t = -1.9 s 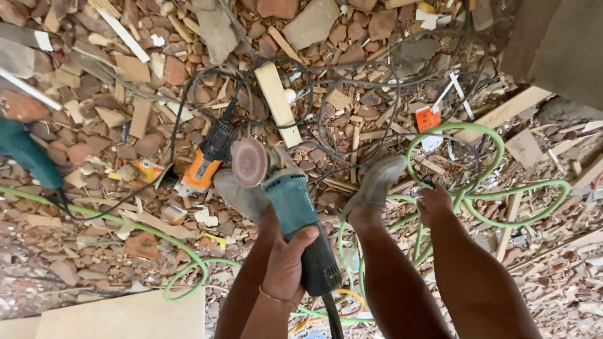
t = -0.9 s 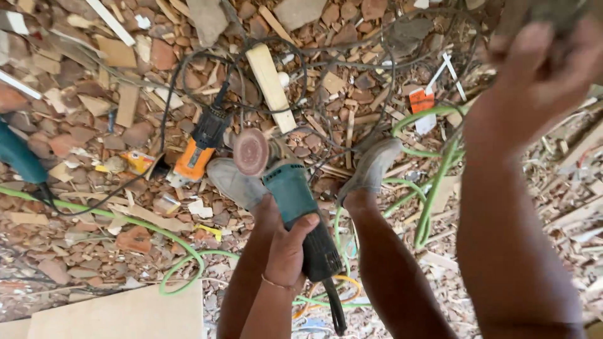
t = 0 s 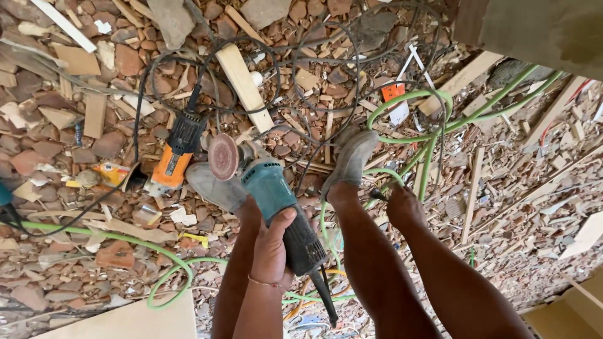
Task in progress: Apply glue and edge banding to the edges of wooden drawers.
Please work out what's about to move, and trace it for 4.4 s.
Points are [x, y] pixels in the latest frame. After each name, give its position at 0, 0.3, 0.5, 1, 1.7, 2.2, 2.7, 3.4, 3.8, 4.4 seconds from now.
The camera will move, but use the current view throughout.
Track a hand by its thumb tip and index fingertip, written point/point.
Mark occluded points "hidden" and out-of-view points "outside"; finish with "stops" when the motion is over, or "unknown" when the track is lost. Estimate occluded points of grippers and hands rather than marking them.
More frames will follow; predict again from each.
teal angle grinder: [271, 196] [268, 197] [260, 197] [259, 200] [247, 201] [239, 201] [240, 197] [242, 197] [240, 196] [246, 193]
black power cord with plug: [379, 195] [444, 140] [446, 138] [438, 112] [286, 120] [287, 112] [258, 104] [273, 106] [292, 108] [343, 106]
cream power strip: [245, 88] [245, 88] [245, 88] [245, 88] [245, 88] [241, 92] [266, 48] stops
left hand: [291, 210]/[296, 207] [286, 212]/[292, 209] [279, 216]/[280, 211] [279, 217]/[279, 212] [263, 217]/[270, 213] [256, 217]/[268, 215] [254, 216]/[272, 214] [258, 213]/[272, 211] [256, 213]/[271, 213] [261, 210]/[277, 208]
right hand: [392, 194]/[385, 188] [419, 182]/[430, 174] [448, 144]/[457, 139] [449, 120]/[443, 115] [298, 114]/[297, 100] [281, 99]/[297, 90] [275, 101]/[294, 79] [281, 117]/[283, 100] [295, 112]/[306, 93] [355, 111]/[360, 100]

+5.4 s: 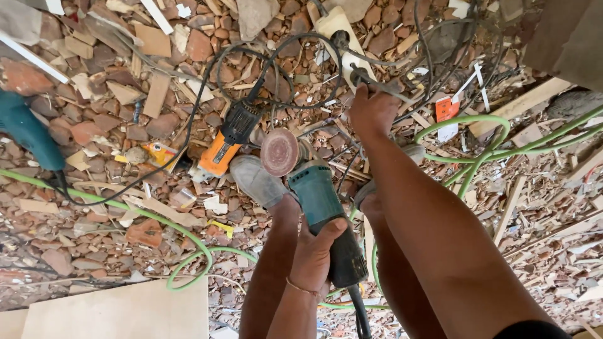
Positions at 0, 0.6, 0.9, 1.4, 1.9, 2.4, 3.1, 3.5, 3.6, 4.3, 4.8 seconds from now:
teal angle grinder: [317, 198] [316, 195] [313, 193] [316, 195] [296, 195] [261, 220] hidden hidden hidden hidden hidden
black power cord with plug: [369, 90] [367, 91] [366, 90] [368, 79] [365, 76] hidden hidden hidden hidden hidden hidden
cream power strip: [346, 51] [346, 51] [346, 51] [346, 45] [344, 44] [215, 215] hidden hidden hidden hidden hidden
left hand: [343, 222]/[330, 208] [341, 219]/[331, 209] [338, 216]/[328, 205] [342, 220]/[332, 205] [322, 220]/[312, 205] [280, 256]/[302, 231] unknown
right hand: [360, 85]/[357, 98] [362, 83]/[372, 89] [362, 84]/[384, 97] [365, 80]/[375, 83] [361, 80]/[369, 82] [272, 215]/[279, 192] unknown

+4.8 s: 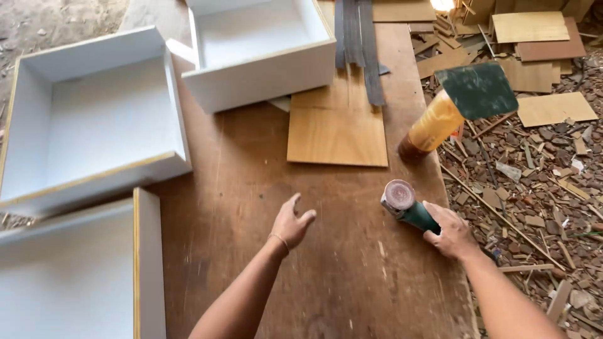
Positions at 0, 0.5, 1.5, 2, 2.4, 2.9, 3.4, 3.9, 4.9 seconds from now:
teal angle grinder: [415, 213] [407, 194] [408, 185] [434, 209] [457, 143] [415, 98] stops
white wooden drawer: [259, 47] [259, 47] [247, 51] [250, 57] [249, 54] [252, 53] [254, 60] [256, 64] [234, 141]
left hand: [315, 214]/[298, 196] [271, 43]/[278, 63] [272, 83]/[247, 67] [275, 87]/[266, 82] [276, 89]/[261, 81] [261, 97]/[249, 87] [268, 105]/[257, 97] [224, 90]/[219, 105] [171, 277]/[166, 271]
right hand: [426, 234]/[427, 202] [411, 217]/[411, 182] [404, 209]/[424, 176] [436, 231]/[443, 202] [446, 152]/[457, 143] [415, 118]/[421, 101] [384, 157]/[394, 145] [328, 78]/[337, 72] [361, 213]/[372, 182]

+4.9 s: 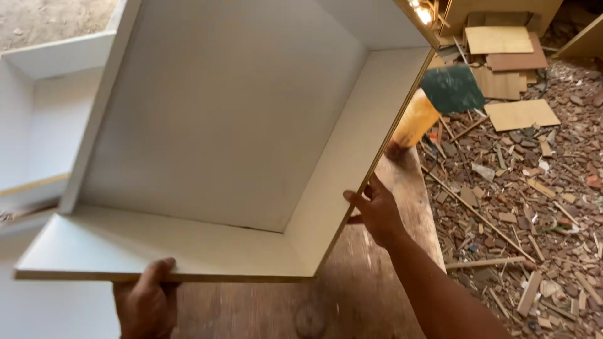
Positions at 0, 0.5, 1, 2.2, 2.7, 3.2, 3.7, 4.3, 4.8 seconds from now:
white wooden drawer: [226, 132] [224, 254] [355, 281] [351, 212] [349, 244] stops
plywood board: [328, 94] [328, 94] [328, 94] [327, 84] [329, 113] [327, 176] stops
edge banding strip: [359, 63] [359, 63] [359, 63] [359, 63] [359, 63] [359, 63] [367, 136] [373, 126] [389, 32]
right hand: [347, 194]/[357, 168] [382, 312]/[377, 308] outside [442, 242]/[472, 231] [442, 240]/[471, 229] [419, 243]/[434, 215] [388, 200]/[390, 206] [411, 138]/[413, 141] outside

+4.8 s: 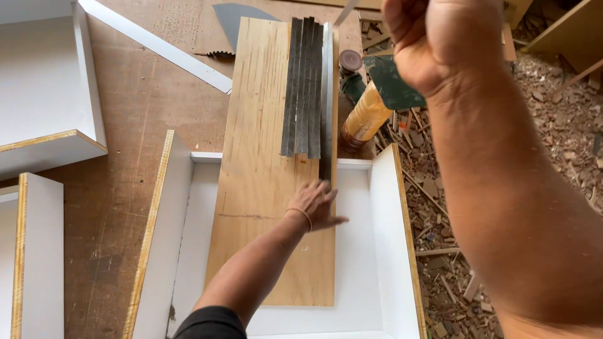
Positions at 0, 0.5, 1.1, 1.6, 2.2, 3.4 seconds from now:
edge banding strip: [347, 11] outside [301, 165] [266, 256] [308, 264] [305, 338]
left hand: [343, 216]/[329, 194] [333, 170]/[335, 146] [341, 212]/[341, 188] [244, 292]/[257, 271] [205, 314]/[210, 284] outside
right hand: outside outside [379, 289]/[387, 283] [363, 336]/[356, 314] [441, 307]/[433, 295] outside

